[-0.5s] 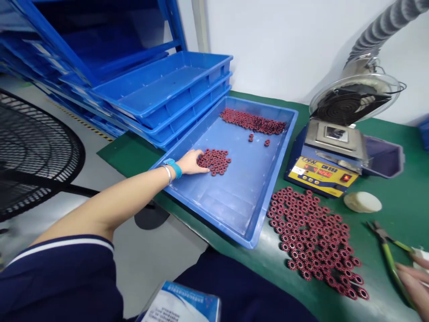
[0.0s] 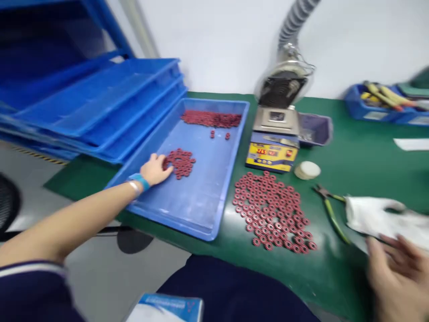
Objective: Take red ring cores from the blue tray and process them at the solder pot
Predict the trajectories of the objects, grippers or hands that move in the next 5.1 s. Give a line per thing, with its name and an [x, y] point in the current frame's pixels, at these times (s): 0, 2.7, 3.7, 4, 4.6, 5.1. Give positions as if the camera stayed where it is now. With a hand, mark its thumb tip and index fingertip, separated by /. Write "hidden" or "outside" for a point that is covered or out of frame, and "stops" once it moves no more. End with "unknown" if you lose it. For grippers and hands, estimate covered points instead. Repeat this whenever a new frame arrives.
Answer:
handful of red ring cores: hidden [175, 160] [287, 248] [295, 255] hidden hidden
handful of red ring cores: hidden hidden [188, 158] [188, 158] [182, 154] [176, 160]
left hand: [172, 166]/[166, 160] [186, 165]/[179, 163] [307, 269]/[299, 255] [238, 207]/[237, 186] [191, 165]/[181, 141] [185, 165]/[179, 153]

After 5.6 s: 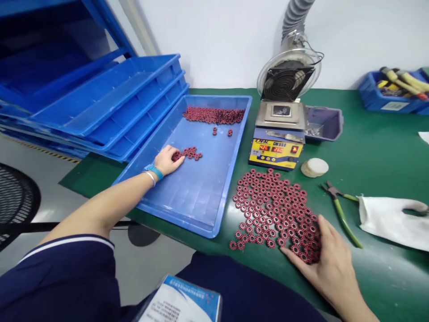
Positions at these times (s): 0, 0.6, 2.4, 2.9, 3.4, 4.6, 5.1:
handful of red ring cores: [176, 157] [172, 154] [279, 252] stops
handful of red ring cores: hidden [189, 151] [189, 151] [189, 151] [189, 151] [184, 158] [188, 156]
left hand: [183, 157]/[180, 152] [183, 156]/[176, 157] [188, 150]/[176, 132] [177, 117]/[192, 133] [196, 165]/[194, 142] [192, 162]/[187, 155] [193, 158]/[191, 158]
right hand: [283, 244]/[316, 213] [293, 249]/[350, 219] unknown

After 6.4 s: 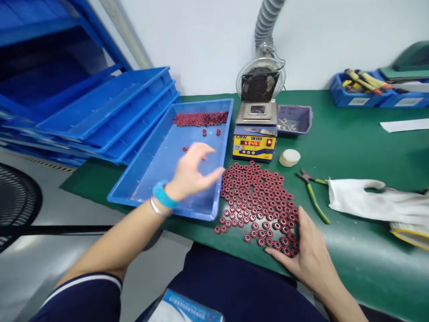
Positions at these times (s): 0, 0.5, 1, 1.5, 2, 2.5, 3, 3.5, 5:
shallow blue plastic tray: [184, 152] [184, 152] [184, 152] [184, 152] [184, 152] [184, 152] [176, 154] [169, 151] [169, 151]
handful of red ring cores: [191, 153] [191, 154] [187, 152] [238, 182] [327, 235] hidden hidden hidden hidden
left hand: [222, 174]/[214, 156] [199, 155]/[195, 149] [193, 151]/[190, 155] unknown
right hand: [268, 245]/[300, 208] [258, 233]/[289, 198] [259, 241]/[298, 199] [306, 264]/[401, 245] [331, 240]/[382, 224] [269, 250]/[306, 202] [262, 236]/[305, 202] [244, 233]/[266, 209] [242, 194]/[246, 189]

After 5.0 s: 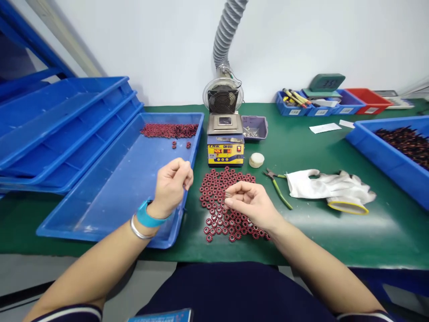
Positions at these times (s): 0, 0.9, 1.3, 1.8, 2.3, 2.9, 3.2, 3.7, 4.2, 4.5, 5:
red wound ring core: [226, 196] [212, 184] [209, 187] [213, 186] [209, 186] [207, 180] [207, 181] [212, 182] [207, 185] [211, 185] [228, 113]
left hand: [193, 164]/[187, 181] [185, 168]/[186, 181] [192, 171]/[192, 185] [188, 166]/[188, 178] [197, 177]/[193, 184] [204, 182]/[206, 181] [206, 182]/[205, 183] [206, 182]/[201, 189] [205, 183]/[203, 188] [187, 171]/[185, 181] [218, 202]/[215, 200]
right hand: [224, 202]/[227, 196] [207, 190]/[213, 184] [203, 198]/[211, 187] [209, 193]/[215, 186] [208, 193]/[210, 187] [206, 189]/[211, 180] [208, 190]/[211, 181] [208, 191]/[213, 181] [205, 194]/[210, 184] [207, 192]/[211, 186] [227, 115]/[229, 118]

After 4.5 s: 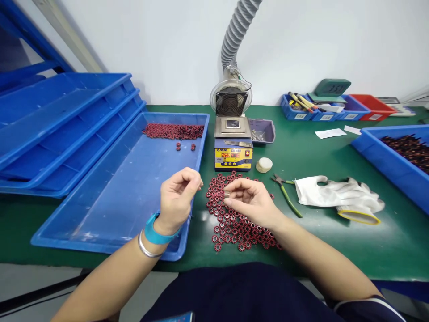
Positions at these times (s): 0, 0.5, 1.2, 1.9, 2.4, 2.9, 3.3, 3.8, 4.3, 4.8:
red wound ring core: [226, 194] [241, 116] [229, 112] [227, 115] [227, 111] [221, 111] [203, 166] [207, 175] [202, 174] [199, 170]
left hand: [202, 180]/[200, 190] [230, 210]/[226, 208] [227, 206]/[223, 204] [227, 208]/[223, 205] [227, 207]/[222, 205] [223, 192]/[219, 189] [207, 173]/[203, 170] [209, 173]/[203, 178] [210, 172]/[200, 180] [201, 168]/[195, 173]
right hand: [223, 203]/[225, 195] [240, 119]/[242, 122] [230, 113]/[235, 108] [228, 116]/[230, 110] [229, 113]/[232, 109] [216, 114]/[224, 114] [203, 171]/[205, 166] [209, 183]/[212, 176] [289, 198]/[292, 196] [278, 205]/[277, 198]

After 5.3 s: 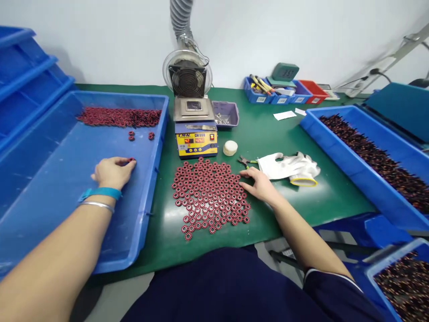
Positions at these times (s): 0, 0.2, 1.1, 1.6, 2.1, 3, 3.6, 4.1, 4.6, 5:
red wound ring core: [240, 178] [240, 175] [235, 169] [178, 179] [192, 114] [198, 96] [199, 99] [186, 96] [169, 165] [120, 150]
left hand: [139, 164]/[131, 165] [136, 160]/[124, 159] [176, 174]/[171, 160] [183, 180]/[168, 195] [178, 171]/[166, 187] [189, 187]/[185, 190] [191, 188]/[186, 191] [187, 181]/[184, 179] [175, 167]/[171, 170] [127, 155]/[122, 156]
right hand: [240, 183]/[238, 176] [240, 177]/[240, 175] [233, 175]/[231, 168] [180, 191]/[176, 186] [188, 122]/[190, 119] [197, 99]/[199, 96] [199, 102]/[199, 99] [184, 101]/[187, 97] [171, 171]/[169, 168] [234, 155]/[234, 152]

